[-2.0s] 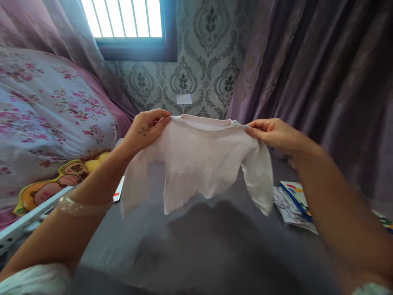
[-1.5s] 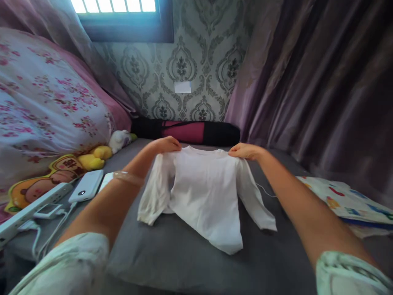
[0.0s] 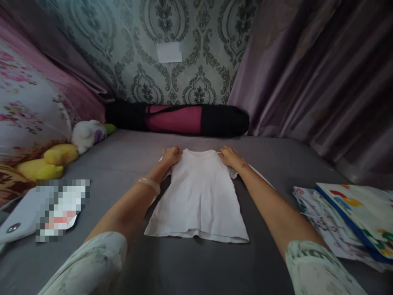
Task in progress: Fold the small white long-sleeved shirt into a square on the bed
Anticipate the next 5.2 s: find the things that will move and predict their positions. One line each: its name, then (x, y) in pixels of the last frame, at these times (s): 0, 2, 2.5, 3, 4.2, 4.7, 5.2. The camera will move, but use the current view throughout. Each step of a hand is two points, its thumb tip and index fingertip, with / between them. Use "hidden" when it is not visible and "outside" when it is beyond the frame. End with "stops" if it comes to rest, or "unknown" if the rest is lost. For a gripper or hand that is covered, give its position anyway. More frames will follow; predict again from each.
left hand: (182, 151)/(180, 151) (133, 169)/(131, 170) (125, 164)/(126, 163) (159, 155)/(160, 155) (168, 171)/(162, 177) (172, 175)/(167, 174) (168, 174)/(167, 177)
right hand: (218, 153)/(219, 153) (271, 175)/(275, 175) (277, 177)/(277, 179) (238, 161)/(235, 162) (231, 176)/(236, 180) (229, 181)/(230, 182) (230, 176)/(234, 181)

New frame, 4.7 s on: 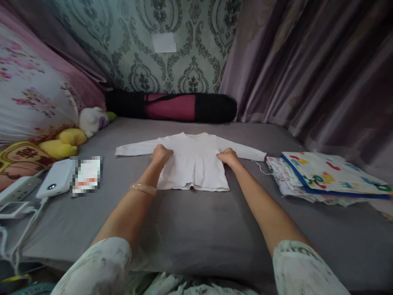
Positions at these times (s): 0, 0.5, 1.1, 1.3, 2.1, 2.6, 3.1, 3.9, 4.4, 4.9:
left hand: (172, 152)/(167, 152) (168, 151)/(168, 154) (168, 152)/(163, 153) (169, 152)/(162, 153) (163, 154)/(164, 153) (178, 158)/(176, 150) (190, 172)/(189, 161) (162, 183)/(155, 187) (157, 185)/(150, 189) (163, 163)/(156, 169)
right hand: (219, 156)/(220, 158) (220, 152)/(222, 155) (219, 152)/(223, 155) (217, 153)/(222, 156) (222, 155)/(224, 156) (203, 158)/(209, 150) (195, 172)/(194, 161) (221, 182)/(228, 192) (227, 184)/(235, 190) (207, 162)/(208, 158)

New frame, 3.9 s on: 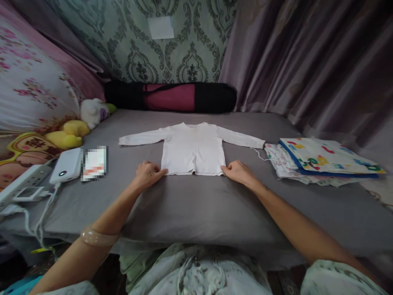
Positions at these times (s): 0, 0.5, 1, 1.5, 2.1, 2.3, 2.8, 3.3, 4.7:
left hand: (166, 170)/(159, 173) (161, 171)/(155, 175) (166, 151)/(159, 158) (165, 150)/(162, 153) (182, 152)/(184, 149) (180, 155)/(178, 147) (175, 157)/(175, 148) (188, 159)/(184, 150) (186, 162)/(184, 152)
right hand: (222, 167)/(228, 177) (227, 170)/(235, 175) (208, 149)/(208, 146) (200, 165)/(197, 155) (194, 146)/(195, 141) (186, 152)/(188, 144) (180, 181)/(173, 183) (198, 136)/(203, 131) (172, 128)/(173, 124)

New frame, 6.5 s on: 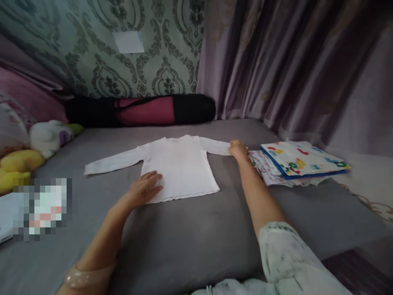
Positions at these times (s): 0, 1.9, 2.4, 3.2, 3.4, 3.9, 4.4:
right hand: (232, 147)/(230, 147) (224, 120)/(225, 123) (224, 124)/(225, 124) (165, 146)/(169, 150) (179, 139)/(179, 144) (190, 141)/(195, 137) (188, 143)/(195, 137)

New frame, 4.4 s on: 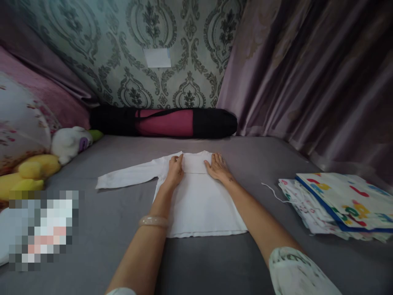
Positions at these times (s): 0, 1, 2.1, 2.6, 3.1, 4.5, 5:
left hand: (183, 167)/(185, 155) (183, 168)/(186, 160) (191, 169)/(188, 162) (189, 168)/(184, 161) (189, 169)/(183, 161) (153, 183)/(153, 179) (110, 177)/(99, 180)
right hand: (206, 161)/(213, 154) (186, 167)/(183, 159) (197, 160)/(201, 153) (208, 160)/(212, 153) (197, 188)/(197, 175) (188, 178)/(185, 173) (172, 162)/(179, 155)

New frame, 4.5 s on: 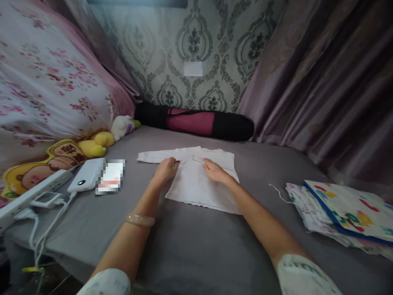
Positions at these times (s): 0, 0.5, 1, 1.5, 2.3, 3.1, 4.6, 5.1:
left hand: (177, 164)/(176, 162) (147, 154)/(139, 155) (147, 156)/(145, 156) (146, 145)/(146, 141) (163, 128)/(166, 126) (188, 137)/(189, 137) (205, 159)/(203, 154) (202, 156)/(196, 150)
right hand: (204, 165)/(202, 162) (192, 153)/(198, 149) (185, 152)/(188, 148) (177, 154)/(183, 149) (218, 151)/(211, 152) unknown

